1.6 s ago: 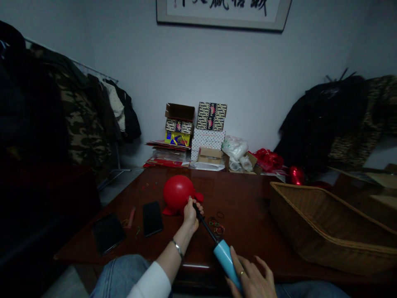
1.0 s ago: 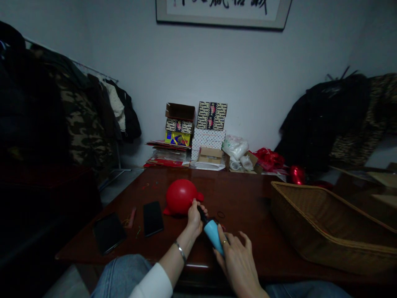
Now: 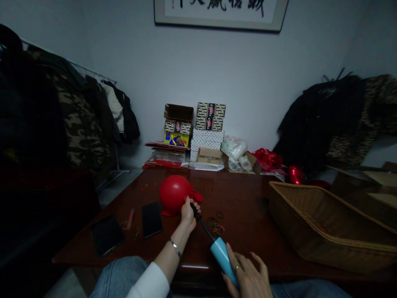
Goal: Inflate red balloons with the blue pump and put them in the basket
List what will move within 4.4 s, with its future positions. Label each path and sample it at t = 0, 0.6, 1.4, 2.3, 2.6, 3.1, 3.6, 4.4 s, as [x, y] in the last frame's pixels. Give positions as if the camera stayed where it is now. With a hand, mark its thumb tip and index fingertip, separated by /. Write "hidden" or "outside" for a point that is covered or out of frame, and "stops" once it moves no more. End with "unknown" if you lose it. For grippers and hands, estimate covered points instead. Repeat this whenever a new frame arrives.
blue hand pump with black nozzle: [219, 249] [208, 228] [222, 250] [208, 228] [213, 235] [220, 245] [212, 230] [219, 244]
right hand: [227, 271]/[225, 246] [217, 243]/[215, 225] [230, 274]/[228, 247] [218, 246]/[216, 226] [220, 254]/[220, 234] [228, 265]/[226, 241] [221, 247]/[219, 226] [226, 268]/[226, 241]

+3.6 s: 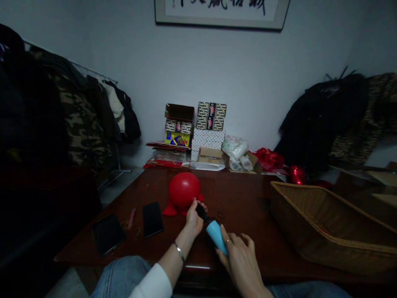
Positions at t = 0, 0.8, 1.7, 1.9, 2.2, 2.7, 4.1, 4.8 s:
blue hand pump with black nozzle: [213, 230] [221, 244] [212, 230] [213, 232] [219, 242] [224, 252] [224, 253] [211, 231]
right hand: [222, 247]/[220, 227] [228, 269]/[228, 242] [221, 247]/[218, 227] [222, 252]/[219, 231] [227, 265]/[226, 240] [232, 276]/[231, 248] [234, 280]/[232, 252] [219, 247]/[218, 228]

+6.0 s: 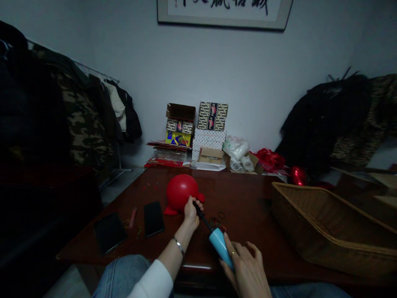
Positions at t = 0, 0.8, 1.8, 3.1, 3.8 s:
inflated red balloon: [182, 192] [181, 181] [185, 186] [181, 187] [184, 190]
blue hand pump with black nozzle: [216, 238] [205, 217] [208, 219] [218, 235] [209, 223]
left hand: [192, 193]/[194, 200] [192, 185]/[194, 191] [195, 189]/[197, 196] [193, 190]/[194, 195] [195, 192]/[198, 198]
right hand: [225, 256]/[224, 235] [212, 234]/[212, 214] [216, 234]/[215, 217] [226, 254]/[224, 232] [218, 241]/[218, 221]

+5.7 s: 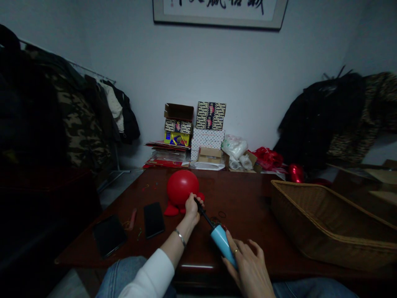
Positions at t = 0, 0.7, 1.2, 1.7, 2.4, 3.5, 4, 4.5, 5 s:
blue hand pump with black nozzle: [218, 235] [216, 232] [211, 226] [223, 243] [211, 225] [219, 234] [212, 225] [220, 240] [216, 233]
right hand: [226, 256]/[226, 233] [225, 249]/[223, 228] [220, 242]/[219, 223] [232, 267]/[230, 240] [220, 239]/[218, 222] [226, 253]/[225, 231] [219, 241]/[220, 222] [228, 262]/[228, 236] [224, 251]/[223, 229]

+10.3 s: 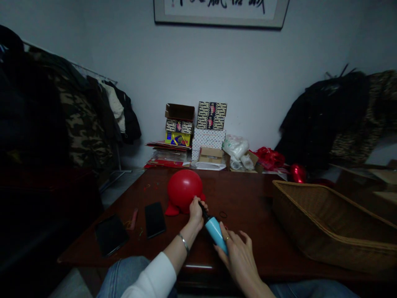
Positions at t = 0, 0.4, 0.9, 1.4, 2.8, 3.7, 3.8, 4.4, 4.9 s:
blue hand pump with black nozzle: [212, 226] [217, 235] [214, 228] [212, 226] [212, 225] [246, 226] [250, 223] [261, 217] [275, 236]
right hand: [220, 243]/[220, 223] [224, 256]/[225, 231] [222, 244]/[221, 225] [219, 243]/[220, 223] [218, 240]/[218, 222] [253, 240]/[254, 227] [256, 235]/[258, 224] [265, 227]/[267, 217] [248, 216]/[251, 204]

